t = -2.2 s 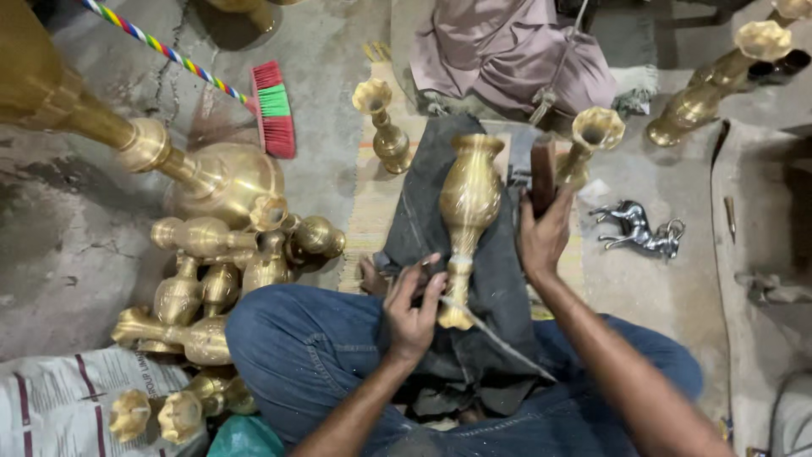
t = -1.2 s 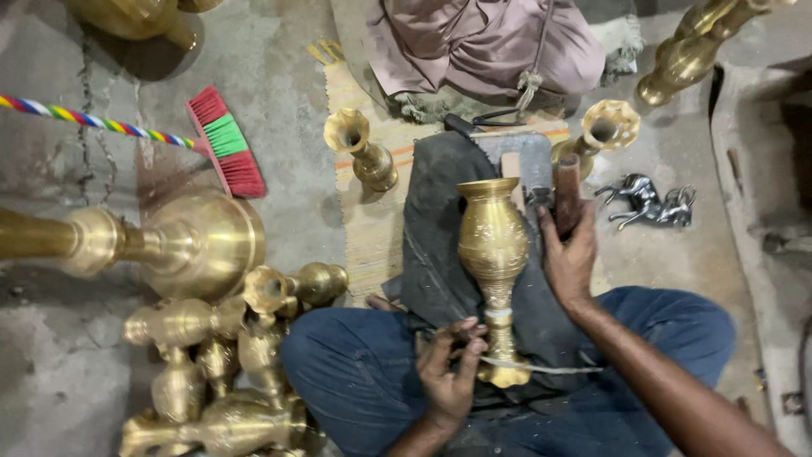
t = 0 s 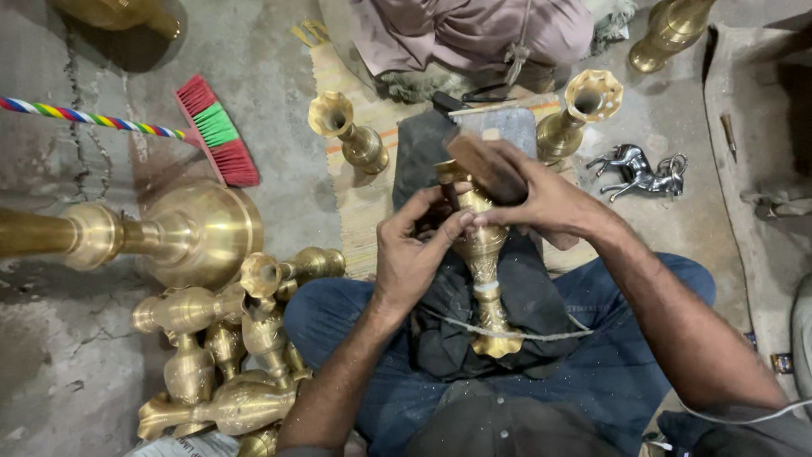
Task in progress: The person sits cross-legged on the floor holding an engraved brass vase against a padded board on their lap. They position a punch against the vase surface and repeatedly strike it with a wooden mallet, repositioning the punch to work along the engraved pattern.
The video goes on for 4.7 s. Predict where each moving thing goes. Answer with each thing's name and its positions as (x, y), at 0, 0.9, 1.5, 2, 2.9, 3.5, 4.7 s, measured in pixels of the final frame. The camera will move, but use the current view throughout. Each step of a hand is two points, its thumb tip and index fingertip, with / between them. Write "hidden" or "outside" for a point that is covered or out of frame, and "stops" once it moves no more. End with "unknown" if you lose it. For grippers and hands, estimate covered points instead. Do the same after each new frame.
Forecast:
wooden mallet: (490, 170) (555, 187) (601, 193) (595, 194) (577, 195) (625, 190) (691, 151)
dark metal punch: (452, 199) (504, 199) (518, 214) (517, 218) (510, 215) (518, 215) (518, 207)
left hand: (463, 221)/(461, 190) (502, 228)/(502, 190) (508, 240)/(514, 205) (507, 241)/(512, 207) (505, 237)/(510, 203) stops
right hand: (483, 218)/(486, 145) (569, 230)/(575, 172) (594, 201)/(611, 183) (608, 209)/(625, 195) (616, 217)/(630, 186) (613, 213)/(628, 191) (612, 179)/(631, 187)

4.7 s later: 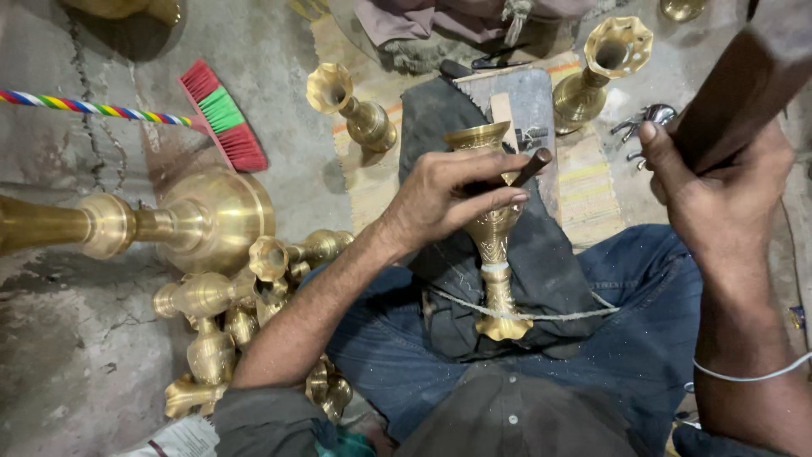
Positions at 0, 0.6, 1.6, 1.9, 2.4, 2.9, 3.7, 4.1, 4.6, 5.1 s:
wooden mallet: (742, 91) (608, 154) (689, 150) (627, 163) (653, 152) (611, 120) (618, 128) (610, 134) (642, 129) (691, 97)
dark metal punch: (529, 170) (527, 174) (538, 169) (539, 166) (518, 131) (524, 146) (528, 145) stops
left hand: (515, 201)/(524, 160) (516, 203)/(529, 160) (521, 200)/(535, 159) (522, 198)/(537, 157) (506, 168)/(523, 131) (508, 183)/(515, 146) (508, 178)/(520, 141) stops
right hand: (642, 132)/(665, 141) (631, 166)/(657, 147) (638, 179)/(649, 155) (648, 175)/(672, 147) (640, 175)/(674, 144) (611, 161)/(627, 108) (636, 155)/(637, 117) (626, 154)/(654, 132) (619, 149)/(649, 127) (632, 156)/(645, 137)

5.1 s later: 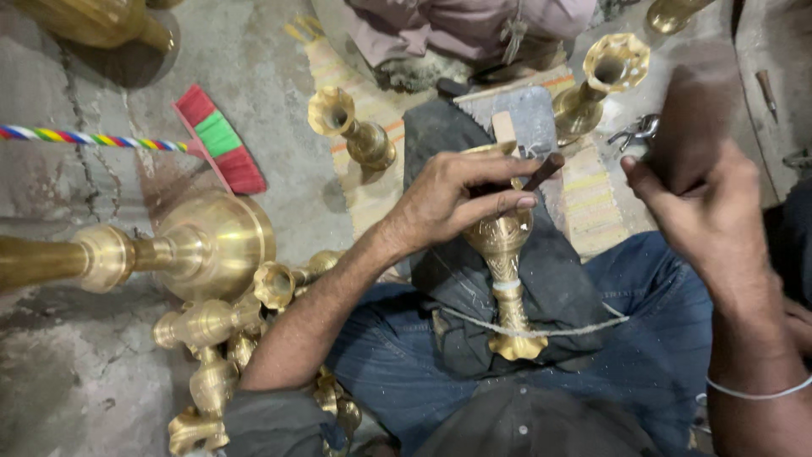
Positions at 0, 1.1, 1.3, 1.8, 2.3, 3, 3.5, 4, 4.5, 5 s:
wooden mallet: (694, 121) (624, 168) (624, 171) (708, 167) (656, 180) (654, 182) (624, 150) (523, 167) (504, 161) (542, 75)
dark metal punch: (542, 174) (540, 181) (539, 182) (545, 184) (546, 189) (544, 192) (508, 155) (415, 204) (438, 158) (490, 155)
left hand: (523, 205)/(535, 165) (521, 207)/(543, 169) (522, 208)/(544, 171) (520, 208)/(544, 171) (520, 211)/(548, 177) (518, 215)/(551, 179) (492, 175)/(506, 139) (431, 210)/(418, 182) (464, 174)/(441, 142) (499, 185)/(481, 146)
right hand: (638, 177)/(650, 160) (641, 177)/(666, 165) (646, 172)/(669, 166) (648, 171)/(666, 170) (649, 191)/(663, 175) (644, 179)/(664, 179) (607, 172)/(635, 147) (514, 236)/(519, 135) (501, 230)/(494, 128) (565, 127)/(566, 78)

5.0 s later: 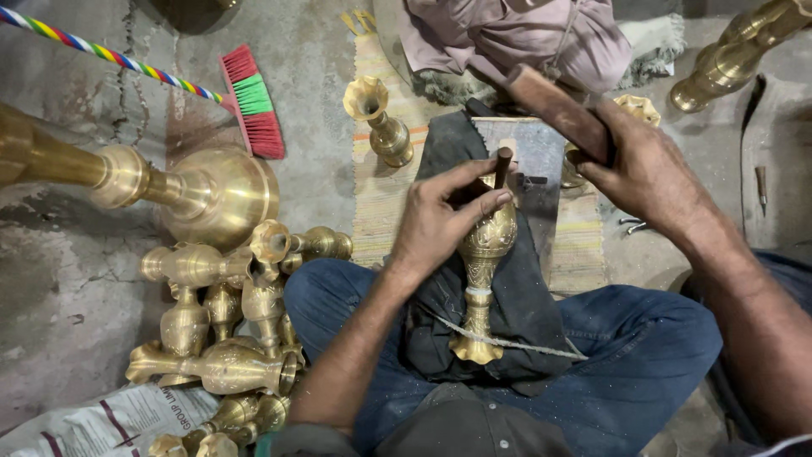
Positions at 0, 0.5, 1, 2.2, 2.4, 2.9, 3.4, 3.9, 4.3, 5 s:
wooden mallet: (563, 116) (573, 130) (635, 99) (577, 153) (578, 152) (622, 137) (588, 162) (642, 138) (595, 133) (572, 125)
dark metal punch: (501, 171) (517, 169) (516, 168) (518, 169) (517, 169) (517, 171) (518, 178) (524, 176) (494, 161) (497, 161)
left hand: (502, 199)/(495, 163) (513, 199)/(514, 164) (510, 198)/(513, 165) (511, 197)/(516, 167) (509, 198)/(515, 167) (506, 201)/(512, 167) (507, 202)/(516, 171) (508, 202)/(519, 171) (498, 192)/(497, 158) (497, 187)/(498, 157)
right hand: (573, 166)/(584, 123) (594, 161)/(610, 136) (601, 160)/(625, 131) (597, 178)/(611, 143) (606, 185)/(618, 156) (600, 182)/(620, 132) (612, 190)/(631, 140) (614, 201)/(630, 159) (612, 175)/(633, 145) (607, 152)/(610, 93)

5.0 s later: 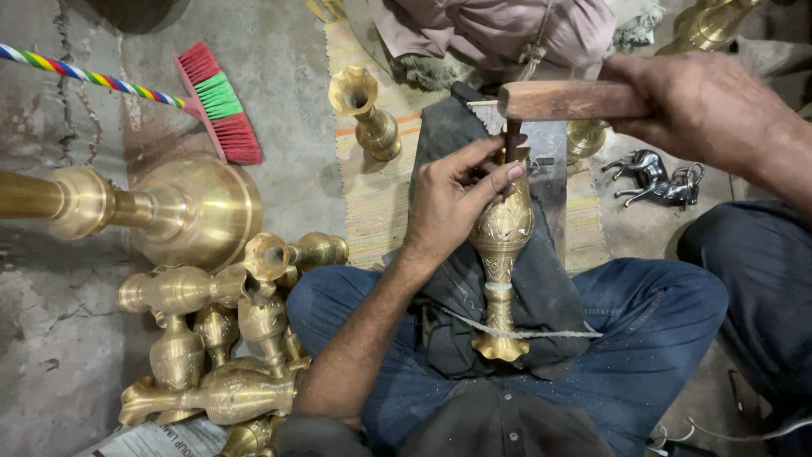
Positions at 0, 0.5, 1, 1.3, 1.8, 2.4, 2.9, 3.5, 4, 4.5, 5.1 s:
wooden mallet: (577, 100) (594, 90) (598, 74) (589, 81) (580, 105) (573, 98) (589, 73) (529, 62) (535, 74) (534, 57) (547, 81)
left hand: (514, 173)/(511, 140) (516, 174)/(513, 139) (515, 172)/(513, 139) (516, 174)/(511, 140) (515, 175)/(512, 140) (513, 177)/(511, 145) (509, 177)/(504, 146) (510, 161)/(492, 141) (512, 159)/(494, 142) (514, 157)/(495, 135) (514, 157)/(495, 134)
right hand: (616, 125)/(616, 63) (627, 120)/(631, 75) (621, 115)/(638, 74) (613, 133)/(615, 88) (622, 123)/(629, 89) (610, 119)/(624, 84) (604, 136)/(606, 90) (579, 69)/(578, 27) (585, 58)/(589, 26) (598, 62)/(604, 31) (599, 77)/(602, 43)

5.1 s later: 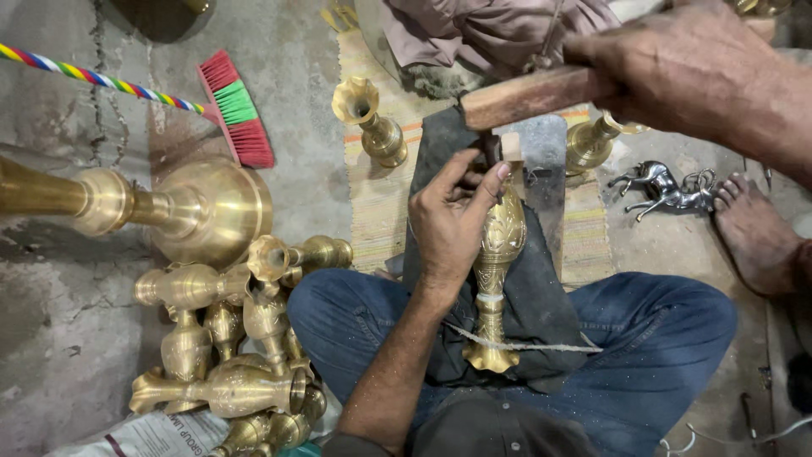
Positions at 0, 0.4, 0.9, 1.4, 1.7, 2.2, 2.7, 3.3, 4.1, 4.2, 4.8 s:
wooden mallet: (540, 95) (560, 53) (545, 104) (545, 98) (589, 49) (596, 53) (620, 72) (541, 36) (544, 108) (593, 54) (560, 58)
right hand: (592, 93)/(595, 59) (597, 111)/(588, 65) (594, 109)/(595, 72) (594, 104)/(591, 67) (595, 103)/(598, 63) (585, 115)/(583, 90) (594, 86)/(611, 75) (606, 61)/(608, 51) (603, 118)/(590, 76) (600, 116)/(601, 82) (587, 125)/(596, 88)

